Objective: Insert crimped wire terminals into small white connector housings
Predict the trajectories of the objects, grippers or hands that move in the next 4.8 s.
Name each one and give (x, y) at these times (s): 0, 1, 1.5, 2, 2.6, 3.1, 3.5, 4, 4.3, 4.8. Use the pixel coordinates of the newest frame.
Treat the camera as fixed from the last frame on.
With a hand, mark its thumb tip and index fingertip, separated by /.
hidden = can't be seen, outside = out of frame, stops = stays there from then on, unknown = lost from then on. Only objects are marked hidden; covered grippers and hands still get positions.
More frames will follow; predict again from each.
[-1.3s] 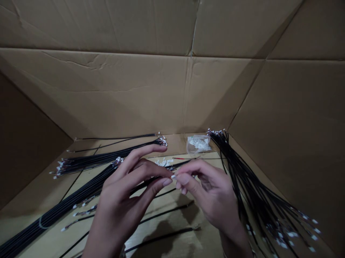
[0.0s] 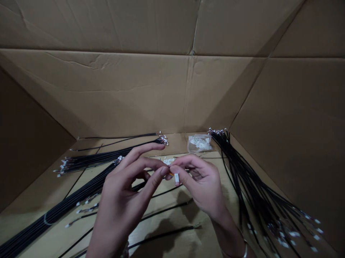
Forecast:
small white connector housing: (177, 178) (176, 177) (178, 177) (177, 174) (173, 175) (172, 176) (173, 176) (176, 171) (177, 168) (175, 172)
left hand: (169, 166)/(173, 174) (167, 168)/(168, 184) (167, 168)/(171, 178) (165, 172)/(171, 182) (164, 171)/(168, 181) (162, 171)/(168, 182) (165, 171)/(169, 182) (168, 170)/(171, 180) (167, 168)/(172, 172) (175, 169)/(176, 176)
right hand: (167, 167)/(169, 170) (171, 177)/(173, 170) (175, 168)/(177, 171) (175, 171)/(179, 171) (172, 169)/(174, 172) (172, 170)/(173, 173) (171, 169)/(173, 174) (173, 166)/(173, 168) (177, 166)/(172, 164) (175, 168)/(170, 171)

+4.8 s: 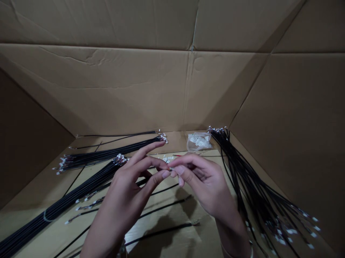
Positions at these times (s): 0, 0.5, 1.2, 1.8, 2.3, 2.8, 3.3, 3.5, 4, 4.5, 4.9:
small white connector housing: (172, 171) (168, 161) (166, 157) (158, 152) (169, 161) (174, 166) (176, 172) (174, 170) (175, 174) stops
black cable with crimped colored wires: (144, 181) (142, 180) (143, 179) (146, 180) (150, 179) (147, 179) (147, 180) (147, 179) (143, 179) (151, 179) (152, 178)
left hand: (172, 167)/(173, 174) (168, 163)/(165, 174) (168, 159)/(165, 167) (162, 158)/(159, 164) (172, 165)/(170, 174) (171, 159)/(168, 164) (171, 163)/(167, 172) (171, 165)/(168, 174) (169, 163)/(166, 172) (167, 181)/(168, 187) (160, 177)/(162, 184)
right hand: (172, 167)/(167, 170) (168, 161)/(165, 159) (167, 161)/(166, 165) (167, 162)/(166, 164) (166, 163)/(169, 163) (167, 161)/(168, 165) (173, 158)/(170, 164) (171, 162)/(171, 169) (173, 174)/(175, 183) (171, 171)/(177, 178) (170, 170)/(175, 181)

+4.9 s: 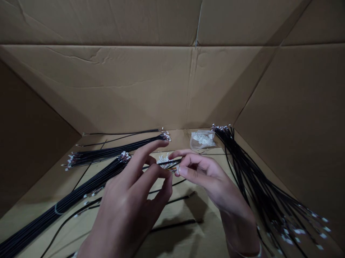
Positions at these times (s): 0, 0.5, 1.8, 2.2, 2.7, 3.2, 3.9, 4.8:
black cable with crimped colored wires: (156, 174) (156, 174) (165, 172) (164, 171) (163, 171) (164, 171) (157, 178) (144, 182)
left hand: (165, 173)/(166, 180) (159, 171)/(164, 178) (164, 176)/(171, 178) (165, 172)/(169, 178) (166, 173)/(171, 174) (169, 171)/(174, 174) (164, 167)/(170, 173) (169, 171)/(167, 177)
right hand: (174, 167)/(180, 177) (174, 166)/(178, 177) (179, 167)/(186, 177) (177, 166)/(183, 176) (177, 163)/(174, 165) (178, 162)/(183, 175) (175, 165)/(179, 178) (168, 175)/(169, 175)

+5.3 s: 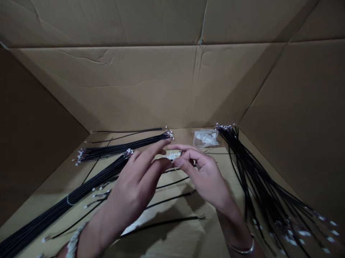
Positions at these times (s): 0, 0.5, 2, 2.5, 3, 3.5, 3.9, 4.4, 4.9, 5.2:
small white connector housing: (175, 163) (172, 165) hidden (158, 191) (157, 185) (157, 188) (158, 182) (160, 180) (162, 177) (163, 176)
black cable with crimped colored wires: (159, 172) (159, 176) (142, 202) (136, 212) (135, 206) (128, 210) (131, 206) (133, 204) (138, 200) (139, 197)
left hand: (163, 166)/(170, 162) (162, 170)/(173, 170) (145, 196)/(173, 177) (150, 197)/(153, 203) (151, 185)/(154, 193) (154, 186)/(155, 195) (158, 184)/(159, 194) (160, 181)/(160, 190) (162, 175)/(163, 184) (161, 179)/(163, 189)
right hand: (172, 157)/(177, 170) (168, 161)/(179, 174) (153, 180)/(169, 189) (153, 186)/(153, 191) (153, 179)/(162, 196) (157, 186)/(164, 207) (157, 176)/(165, 202) (160, 173)/(165, 199) (161, 176)/(163, 193) (162, 172)/(165, 194)

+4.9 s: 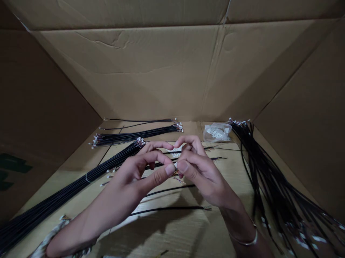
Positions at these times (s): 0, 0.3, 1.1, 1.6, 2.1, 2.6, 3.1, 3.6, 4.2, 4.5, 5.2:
small white connector housing: (176, 166) (177, 165) (176, 167) (179, 163) (179, 163) (183, 159) (181, 162) (183, 162) (188, 160) (188, 161) (199, 149)
black cable with crimped colored wires: (153, 184) (153, 181) (152, 178) (154, 178) (155, 178) (162, 174) (158, 177) (161, 174) (163, 181) (166, 181) (173, 173)
left hand: (177, 163)/(176, 172) (175, 167)/(176, 177) (173, 166)/(175, 175) (175, 164)/(177, 175) (176, 163)/(174, 178) (174, 162)/(179, 170) (177, 164)/(177, 181) (179, 163)/(178, 180) (185, 163)/(185, 180) (185, 173)/(190, 178) (181, 167)/(194, 167)
right hand: (176, 164)/(176, 181) (177, 160)/(178, 181) (175, 164)/(176, 182) (178, 158)/(180, 177) (178, 160)/(182, 175) (182, 156)/(186, 175) (179, 158)/(182, 174) (179, 160)/(185, 176) (188, 156)/(191, 175) (190, 151)/(192, 172) (200, 143)/(193, 157)

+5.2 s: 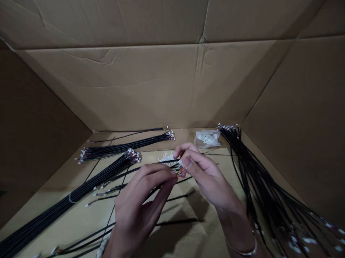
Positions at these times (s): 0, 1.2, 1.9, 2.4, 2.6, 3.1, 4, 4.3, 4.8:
small white connector housing: (181, 162) (188, 157) (185, 166) (191, 176) (189, 172) (190, 168) (181, 161) (180, 161) (176, 162)
black cable with crimped colored wires: (155, 188) (164, 168) (159, 175) (160, 177) (159, 176) (159, 177) (162, 183) stops
left hand: (166, 181)/(176, 180) (172, 166)/(185, 170) (182, 168)/(187, 173) (187, 172)/(183, 175) (185, 170)/(181, 174) (184, 171)/(183, 177) (175, 171)/(175, 177) (173, 169)/(174, 175) (172, 169)/(173, 176)
right hand: (180, 156)/(176, 169) (191, 156)/(191, 161) (189, 158)/(188, 164) (180, 164)/(180, 169) (190, 160)/(187, 160) (185, 168)/(191, 173) (179, 159)/(185, 167) (178, 160)/(183, 168) (175, 159)/(179, 167)

